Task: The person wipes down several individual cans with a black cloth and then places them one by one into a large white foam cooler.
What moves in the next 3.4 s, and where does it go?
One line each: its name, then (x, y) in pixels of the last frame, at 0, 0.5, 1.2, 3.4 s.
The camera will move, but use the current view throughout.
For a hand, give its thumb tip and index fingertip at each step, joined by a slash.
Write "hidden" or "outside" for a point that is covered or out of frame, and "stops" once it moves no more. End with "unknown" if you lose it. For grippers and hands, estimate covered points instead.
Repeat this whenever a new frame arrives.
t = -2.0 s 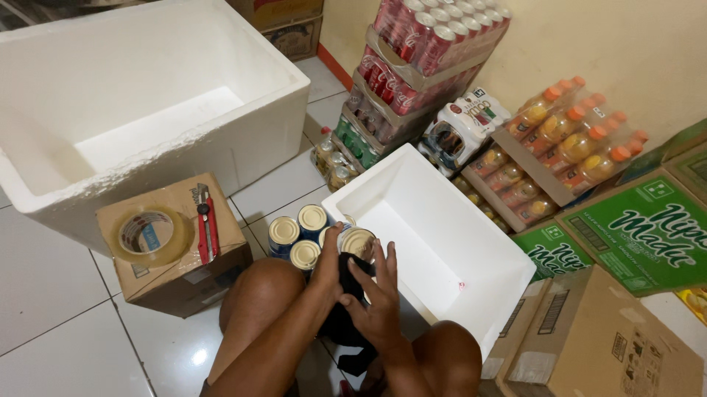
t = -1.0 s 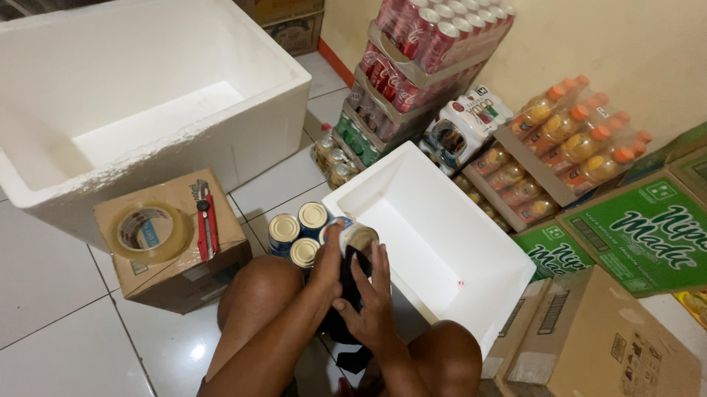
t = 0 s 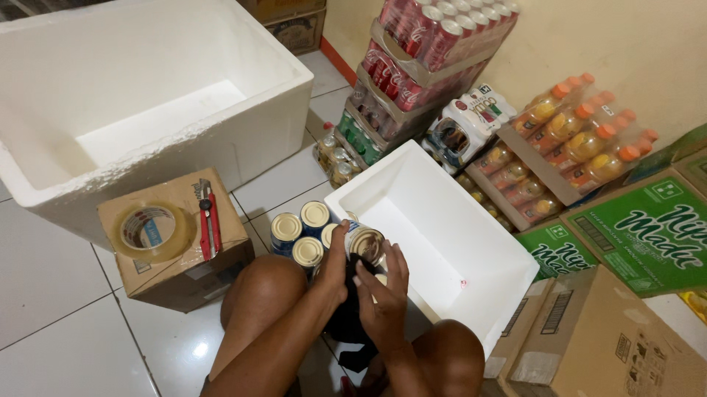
blue-labeled tin can: (363, 244) (373, 252) (401, 250) (360, 237)
black cloth: (351, 309) (353, 320) (358, 322) (351, 294)
left hand: (347, 226)/(362, 238) (359, 232)/(377, 248) (369, 237)/(381, 268) (386, 320)/(372, 321)
right hand: (364, 283)/(358, 271) (379, 289)/(383, 263) (389, 270)/(420, 242) (366, 253)/(364, 241)

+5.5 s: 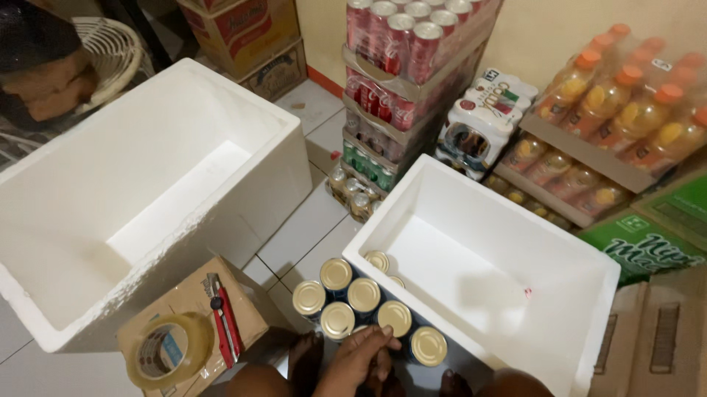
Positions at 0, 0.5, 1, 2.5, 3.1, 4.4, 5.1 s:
blue-labeled tin can: hidden hidden (413, 386) (348, 277) (335, 282) (373, 304) (375, 304)
black cloth: (376, 380) (375, 383) (375, 387) (385, 351) (377, 357) (416, 340) (419, 364)
left hand: (389, 333)/(398, 353) (393, 328)/(399, 349) (387, 325)/(394, 343) (316, 284)/(361, 279) (301, 288)/(348, 291) (341, 293)/(376, 311) (342, 295)/(375, 311)

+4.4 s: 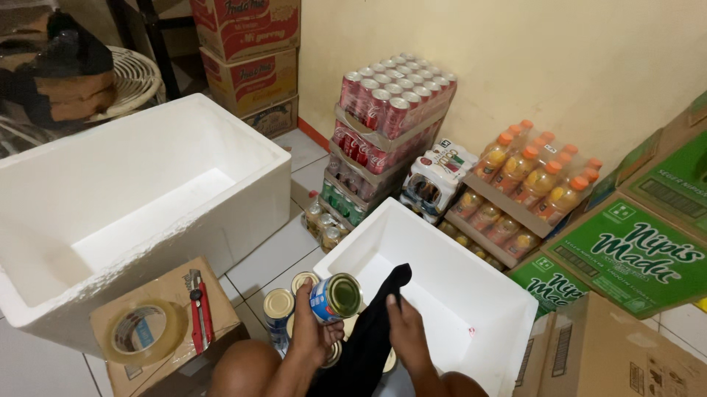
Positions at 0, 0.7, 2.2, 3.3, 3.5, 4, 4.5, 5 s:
blue-labeled tin can: (334, 299) (335, 299) (325, 297) (340, 308) (330, 307) (338, 312) (342, 311) (327, 308)
black cloth: (366, 336) (366, 346) (354, 349) (351, 346) (351, 348) (350, 351) (348, 348) (347, 346)
left hand: (308, 286)/(335, 307) (309, 287)/(334, 307) (298, 285)/(317, 292) (318, 299)/(324, 302) (310, 293)/(311, 302) (323, 299)/(324, 308) (322, 296)/(328, 302) (302, 297)/(316, 302)
right hand: (393, 302)/(386, 319) (394, 307)/(374, 291) (359, 327)/(354, 340) (354, 326)/(343, 325) (362, 337)/(342, 311) (359, 324)/(344, 301) (367, 331)/(361, 295) (363, 342)/(346, 304)

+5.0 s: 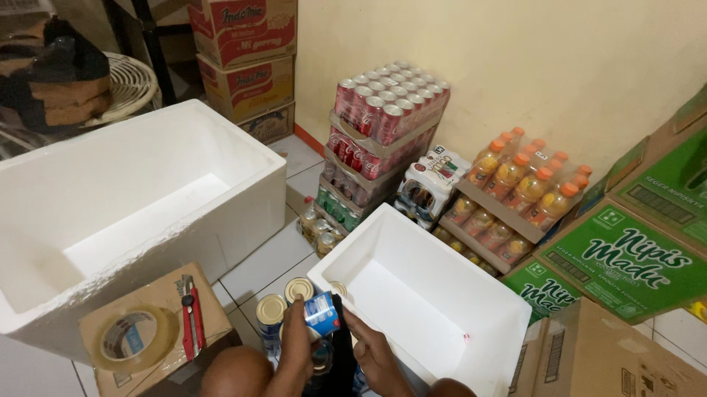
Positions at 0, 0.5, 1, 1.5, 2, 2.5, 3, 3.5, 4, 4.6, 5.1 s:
blue-labeled tin can: (321, 315) (324, 314) (324, 313) (329, 317) (329, 321) (321, 318) (328, 318) (330, 322) (329, 322) (337, 315) (343, 311)
black cloth: (341, 353) (341, 355) (341, 354) (342, 359) (344, 356) (341, 356) (342, 359) (341, 365) (347, 359) (358, 347) (346, 360)
left hand: (296, 304)/(311, 309) (300, 301)/(311, 308) (302, 301)/(312, 309) (306, 303)/(316, 310) (309, 302)/(319, 310) (298, 300)/(307, 307) (306, 303)/(314, 310) (307, 306)/(320, 314) (305, 305)/(316, 315) (318, 307)/(332, 308) (325, 310)/(331, 317)
right hand: (357, 349)/(340, 311) (351, 337)/(342, 306) (352, 338)/(344, 309) (351, 334)/(343, 307) (377, 335)/(357, 302) (362, 332)/(347, 310) (362, 325)/(352, 308) (359, 324)/(346, 307) (355, 333)/(356, 315) (394, 315)/(394, 304) (361, 333)/(362, 313)

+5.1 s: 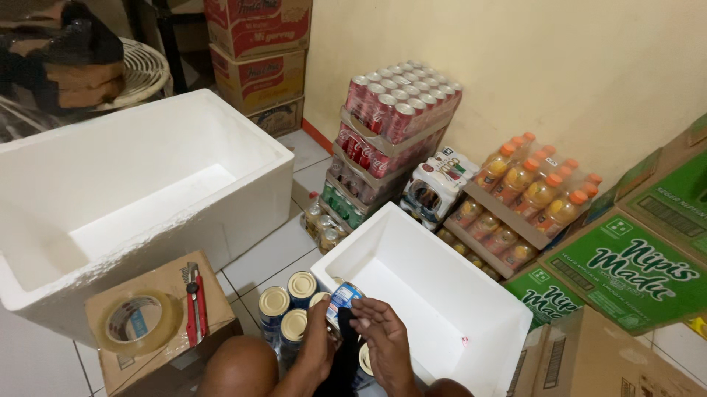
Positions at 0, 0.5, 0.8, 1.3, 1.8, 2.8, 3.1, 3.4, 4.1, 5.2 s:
blue-labeled tin can: (344, 304) (336, 300) (320, 289) (309, 287) (315, 288) (342, 308) (339, 307) (334, 307) (322, 304) (340, 319)
black cloth: (345, 353) (337, 346) (321, 345) (318, 349) (351, 352) (341, 353) (341, 349) (340, 348) (334, 339) (340, 351)
left hand: (326, 302)/(331, 310) (312, 299)/(330, 312) (293, 289)/(312, 304) (284, 290)/(300, 297) (294, 291)/(312, 292) (337, 302)/(344, 305) (321, 299)/(336, 302) (341, 304)/(340, 299) (333, 295)/(334, 307) (335, 306)/(335, 310)
right hand: (361, 326)/(363, 307) (376, 323)/(373, 320) (321, 363)/(312, 353) (326, 343)/(330, 359) (369, 314)/(363, 329) (359, 334)/(371, 298) (343, 344)/(358, 294) (339, 352)/(352, 296) (323, 346)/(338, 296) (368, 317)/(343, 307)

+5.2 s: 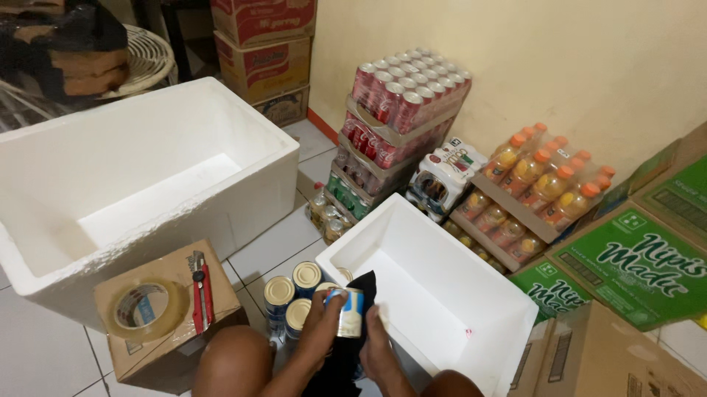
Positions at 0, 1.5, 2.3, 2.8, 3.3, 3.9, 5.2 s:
blue-labeled tin can: (347, 312) (347, 317) (352, 319) (343, 314) (360, 326) (355, 322) (351, 315)
black cloth: (347, 344) (342, 355) (351, 339) (339, 358) (347, 356) stops
left hand: (342, 300)/(342, 303) (341, 293)/(347, 311) (347, 290)/(348, 322) (352, 297)/(336, 302) (376, 320)/(355, 294) (367, 309)/(355, 314) (366, 308)/(351, 308)
right hand: (376, 311)/(350, 300) (374, 305)/(345, 299) (399, 302)/(362, 288) (374, 306)/(341, 299) (406, 298)/(356, 292) (381, 302)/(360, 308) (393, 300)/(357, 291)

